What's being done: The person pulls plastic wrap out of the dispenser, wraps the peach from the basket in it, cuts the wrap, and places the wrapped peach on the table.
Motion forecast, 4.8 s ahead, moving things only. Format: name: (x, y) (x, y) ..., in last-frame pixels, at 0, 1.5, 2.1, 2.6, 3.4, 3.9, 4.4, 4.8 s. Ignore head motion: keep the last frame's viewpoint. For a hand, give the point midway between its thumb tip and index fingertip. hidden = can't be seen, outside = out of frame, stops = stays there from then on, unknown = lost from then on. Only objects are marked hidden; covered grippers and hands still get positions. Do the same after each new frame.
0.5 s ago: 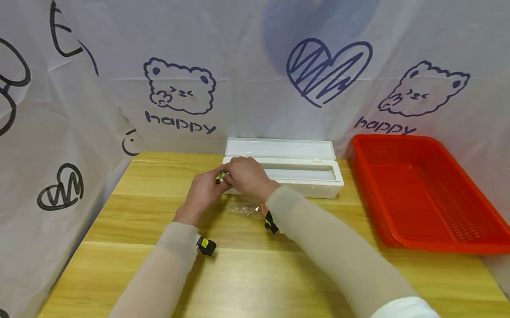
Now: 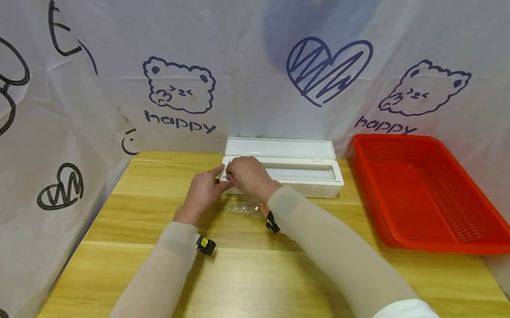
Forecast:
pink and cream peach: (265, 209) (265, 209) (265, 209) (265, 209) (278, 211) (276, 216) (278, 231) (278, 239)
clear plastic wrap sheet: (248, 208) (248, 208) (248, 208) (248, 208) (269, 208) (268, 210) (267, 221) (279, 230)
left hand: (229, 172) (228, 172) (228, 172) (228, 173) (228, 172) (227, 177) (227, 182) (270, 223)
right hand: (229, 176) (277, 178) (311, 179) (329, 178) (281, 199) (273, 208) (272, 218) (272, 224)

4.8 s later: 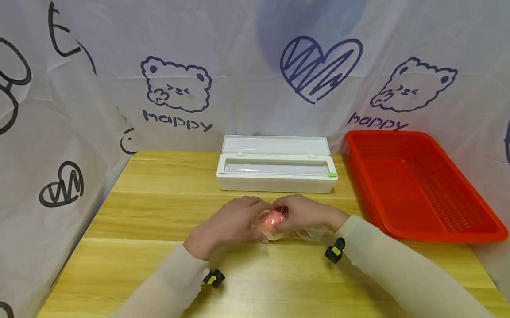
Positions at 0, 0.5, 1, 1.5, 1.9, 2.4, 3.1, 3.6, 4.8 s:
pink and cream peach: (271, 223) (272, 219) (271, 216) (272, 215) (260, 214) (262, 216) (263, 220) (256, 214) (267, 216)
clear plastic wrap sheet: (276, 225) (282, 221) (281, 216) (284, 216) (279, 213) (280, 215) (282, 219) (274, 209) (283, 210)
left hand: (266, 218) (271, 213) (269, 208) (269, 214) (258, 211) (260, 215) (262, 219) (255, 215) (263, 216)
right hand: (268, 219) (276, 200) (275, 212) (281, 203) (308, 201) (312, 206) (305, 202) (307, 205) (315, 192)

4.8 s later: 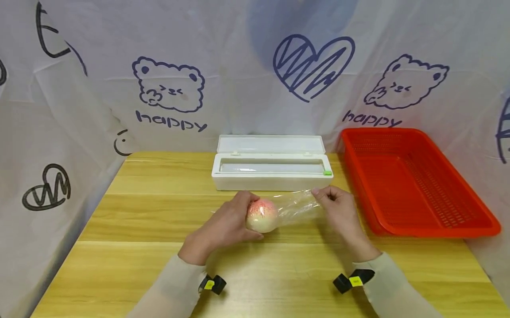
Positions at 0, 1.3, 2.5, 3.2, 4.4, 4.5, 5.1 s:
pink and cream peach: (262, 216) (268, 221) (276, 230) (280, 220) (272, 211) (272, 212) (277, 217)
clear plastic wrap sheet: (278, 209) (284, 213) (281, 228) (273, 226) (266, 219) (265, 220) (266, 223)
left hand: (258, 215) (269, 222) (269, 229) (271, 213) (270, 208) (270, 210) (270, 215)
right hand: (310, 191) (302, 184) (295, 186) (271, 200) (277, 190) (276, 190) (275, 195)

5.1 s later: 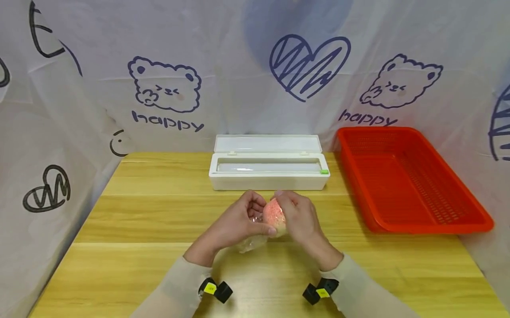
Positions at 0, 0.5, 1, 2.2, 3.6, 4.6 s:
pink and cream peach: (275, 216) (285, 213) (287, 208) (284, 216) (270, 214) (272, 212)
clear plastic wrap sheet: (264, 223) (267, 215) (271, 205) (268, 211) (268, 213) (269, 217)
left hand: (268, 214) (249, 196) (237, 195) (240, 188) (263, 197) (262, 192)

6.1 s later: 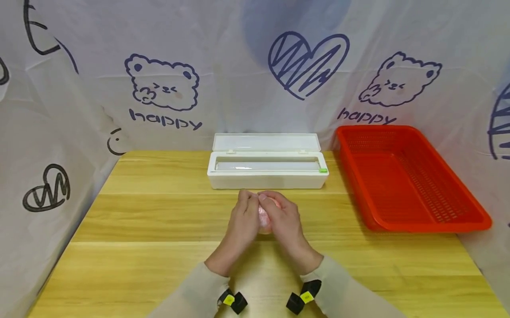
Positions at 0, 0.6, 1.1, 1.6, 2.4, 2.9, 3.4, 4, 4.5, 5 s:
pink and cream peach: (266, 215) (269, 213) (273, 206) (269, 212) (266, 210) (268, 210) (267, 207) (267, 212) (264, 210) (273, 205)
clear plastic wrap sheet: (265, 216) (268, 212) (273, 204) (269, 210) (266, 210) (268, 210) (267, 207) (267, 212) (264, 210) (273, 205)
left hand: (256, 194) (258, 193) (260, 191) (262, 197) (264, 193) (264, 192) (260, 192) (261, 197) (261, 193) (273, 202)
right hand: (258, 192) (267, 186) (270, 186) (266, 190) (265, 190) (264, 186) (265, 180) (263, 190) (264, 184) (274, 183)

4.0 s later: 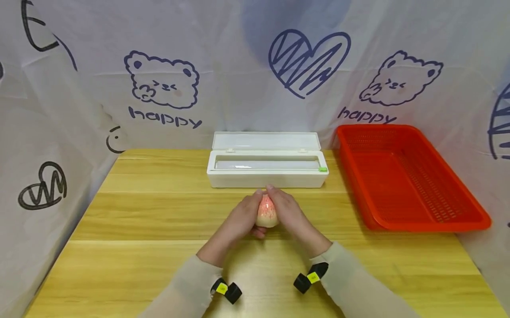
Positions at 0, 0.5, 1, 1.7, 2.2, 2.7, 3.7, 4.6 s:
left hand: (262, 196) (261, 192) (274, 201) (269, 205) (260, 207) (259, 207) (258, 194) (260, 194)
right hand: (263, 190) (264, 183) (274, 182) (272, 188) (263, 205) (264, 207) (268, 190) (266, 185)

